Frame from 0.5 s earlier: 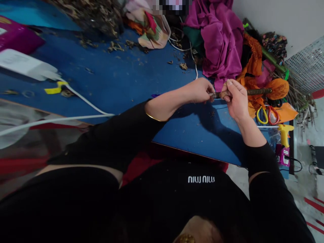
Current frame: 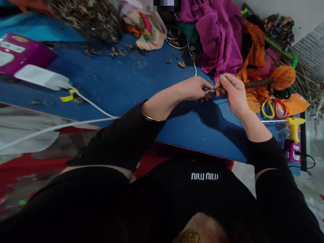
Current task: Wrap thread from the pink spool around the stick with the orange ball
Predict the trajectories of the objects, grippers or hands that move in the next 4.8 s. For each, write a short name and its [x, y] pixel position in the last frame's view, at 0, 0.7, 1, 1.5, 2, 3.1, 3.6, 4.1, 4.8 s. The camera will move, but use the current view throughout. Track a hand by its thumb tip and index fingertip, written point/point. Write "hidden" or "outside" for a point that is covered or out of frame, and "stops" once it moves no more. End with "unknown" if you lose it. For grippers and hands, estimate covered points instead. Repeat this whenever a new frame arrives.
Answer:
stick with orange ball: [237, 86] [237, 87] [237, 88] [240, 88] [231, 70] [232, 82] [252, 52] [249, 58] [243, 56]
thin dark thread: [215, 99] [214, 82] [217, 82] [219, 83] hidden hidden [216, 89] [217, 88] [217, 102]
left hand: [210, 100]/[211, 100] [209, 94]/[211, 92] [208, 94]/[211, 86] [211, 92]/[216, 91] [199, 77]/[202, 68] [185, 79]/[192, 71] [207, 78]/[212, 68] [214, 82]/[218, 69] [214, 81]/[215, 76]
right hand: [216, 72]/[218, 85] [221, 68]/[225, 81] [218, 72]/[224, 83] [217, 71]/[224, 80] [278, 68]/[278, 78] [313, 65]/[314, 73] [211, 85]/[212, 73] [229, 67]/[218, 82] [229, 72]/[220, 87]

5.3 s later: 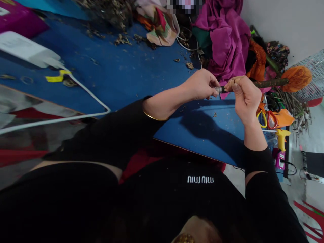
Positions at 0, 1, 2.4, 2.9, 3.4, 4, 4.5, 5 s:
stick with orange ball: [246, 86] [241, 101] [234, 100] [258, 81] [255, 64] [251, 74] [243, 88] [237, 94]
thin dark thread: [223, 100] [228, 90] hidden [236, 98] [225, 86] [222, 110] [226, 105] [220, 91]
left hand: [217, 96]/[220, 93] [215, 96]/[224, 89] [202, 94]/[207, 89] [215, 90]/[221, 83] [222, 83]/[222, 78] [222, 92]/[224, 84] [215, 96]/[219, 93] [211, 96]/[215, 94]
right hand: [234, 84]/[226, 94] [234, 75]/[224, 84] [302, 99]/[295, 107] [252, 91]/[257, 92] [232, 86]/[225, 95] [234, 85]/[228, 100] [243, 73]/[232, 87] [233, 74]/[224, 82]

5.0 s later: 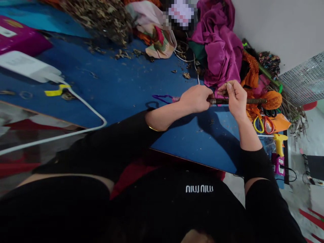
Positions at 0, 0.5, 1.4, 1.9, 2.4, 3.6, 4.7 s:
stick with orange ball: [233, 101] [236, 102] [231, 97] [226, 84] [247, 96] [249, 83] [236, 102]
thin dark thread: [216, 99] [219, 95] [224, 90] hidden hidden [219, 117] [218, 99]
left hand: [208, 104]/[212, 102] [209, 102]/[212, 96] [207, 97]/[212, 93] [190, 76]/[197, 72] [202, 92]/[209, 87] [217, 98]/[220, 93] [209, 103]/[213, 100]
right hand: [228, 83]/[219, 90] [224, 83]/[219, 92] [240, 82]/[237, 91] [292, 92]/[291, 95] [274, 96]/[274, 97] [235, 86]/[234, 108] [227, 85]/[219, 94]

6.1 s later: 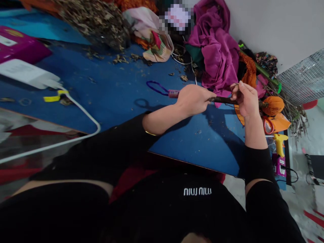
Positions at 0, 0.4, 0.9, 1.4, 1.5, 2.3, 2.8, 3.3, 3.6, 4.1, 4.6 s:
stick with orange ball: [232, 101] [226, 90] [229, 95] [243, 92] [245, 89] [245, 90] [229, 119] [227, 119] [223, 117] stops
thin dark thread: [226, 104] [231, 106] [236, 107] [239, 108] [229, 109] [219, 105] [204, 137] [202, 134] hidden hidden hidden
left hand: [208, 101]/[214, 101] [198, 89]/[204, 85] [201, 92]/[200, 86] [207, 98]/[210, 93] [207, 98]/[212, 93] [212, 106]/[218, 102] [201, 130]/[204, 126] [196, 131]/[198, 129] [194, 127]/[195, 129] [192, 127]/[193, 124] [190, 127]/[192, 122]
right hand: [239, 78]/[233, 91] [283, 91]/[282, 100] unknown

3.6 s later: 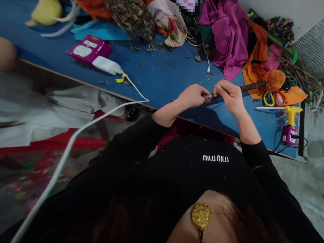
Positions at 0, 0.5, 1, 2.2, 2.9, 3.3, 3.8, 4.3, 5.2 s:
stick with orange ball: [233, 90] [230, 91] [232, 91] [226, 86] [232, 73] [228, 90] [229, 94] [229, 94] [228, 90]
thin dark thread: hidden hidden hidden hidden [238, 96] [230, 98] [233, 98] [217, 106] [220, 107]
left hand: [208, 100]/[209, 102] [206, 99]/[207, 99] [205, 100]/[206, 97] [185, 105]/[187, 98] [207, 98]/[208, 92] [206, 107]/[208, 101] [205, 108]/[207, 104] [205, 107]/[208, 104] [207, 106]/[210, 103]
right hand: [212, 85]/[217, 97] [204, 73]/[212, 83] [199, 80]/[207, 86] [252, 79]/[252, 80] [218, 101]/[212, 108] [214, 103]/[211, 113] [217, 102]/[213, 113] [216, 84]/[215, 95] [226, 83]/[221, 96]

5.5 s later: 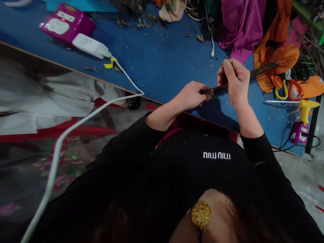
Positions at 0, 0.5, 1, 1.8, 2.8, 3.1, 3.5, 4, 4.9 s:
stick with orange ball: [236, 82] [236, 80] [237, 82] [239, 84] [217, 90] [233, 74] [252, 61] [234, 82] [234, 84]
thin dark thread: [217, 92] [214, 88] [208, 84] [204, 82] hidden hidden [240, 84] [240, 90] [211, 94]
left hand: [209, 99]/[215, 96] [210, 97]/[209, 100] [208, 97]/[212, 95] [206, 98]/[210, 91] [177, 103]/[183, 96] [190, 97]/[195, 88] [208, 92]/[214, 81] [206, 98]/[209, 91] [206, 100]/[208, 95]
right hand: [226, 57]/[219, 76] [223, 61]/[214, 80] [214, 52]/[212, 68] [203, 66]/[208, 76] unknown

